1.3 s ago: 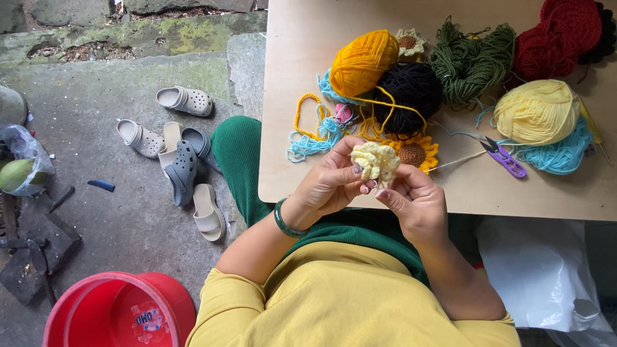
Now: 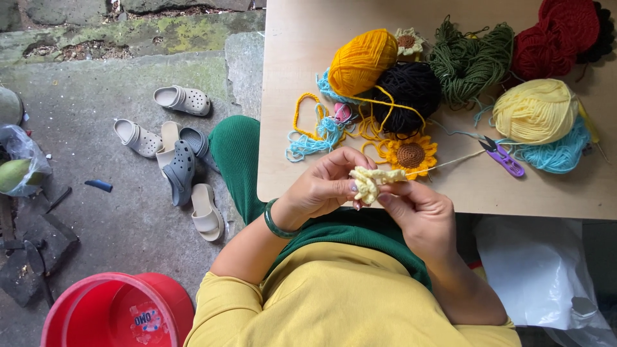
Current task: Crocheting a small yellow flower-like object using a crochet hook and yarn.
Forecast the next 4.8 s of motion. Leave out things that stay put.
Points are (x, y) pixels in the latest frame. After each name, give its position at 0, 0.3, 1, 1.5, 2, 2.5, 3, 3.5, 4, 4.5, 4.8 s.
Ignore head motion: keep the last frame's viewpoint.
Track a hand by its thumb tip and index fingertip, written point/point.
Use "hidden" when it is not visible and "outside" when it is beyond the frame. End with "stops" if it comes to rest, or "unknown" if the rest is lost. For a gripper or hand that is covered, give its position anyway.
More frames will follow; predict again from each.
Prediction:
pale yellow crocheted flower: (371, 182) (370, 193) (370, 202) (357, 166) (363, 169) (371, 182) (377, 184) (370, 180) (372, 174) (371, 154) (378, 166)
left hand: (359, 185)/(366, 167) (356, 194)/(363, 179) (355, 204)/(364, 189) (348, 177)/(354, 154) (350, 177)/(359, 158) (358, 186)/(373, 165) (365, 192)/(381, 173) (362, 183)/(374, 173) (359, 171)/(372, 164) (362, 154)/(369, 141) (372, 165)/(378, 145)
right hand: (376, 193)/(373, 187) (386, 194)/(381, 197) (391, 186)/(384, 191) (444, 196)/(408, 179) (412, 205)/(405, 197) (381, 201)/(404, 178) (384, 197)/(400, 157) (390, 180)/(380, 177) (469, 159)/(453, 161) (467, 169)/(452, 172) (379, 190)/(390, 164)

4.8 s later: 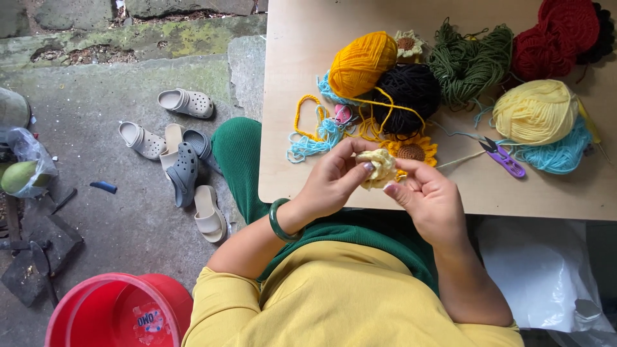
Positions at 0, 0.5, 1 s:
pale yellow crocheted flower: (378, 167) (385, 157) (374, 183)
left hand: (372, 165)/(378, 146) (384, 179)/(381, 133) (372, 193)/(383, 157)
right hand: (379, 190)/(390, 165) (380, 164)/(381, 157) (385, 178)/(385, 182)

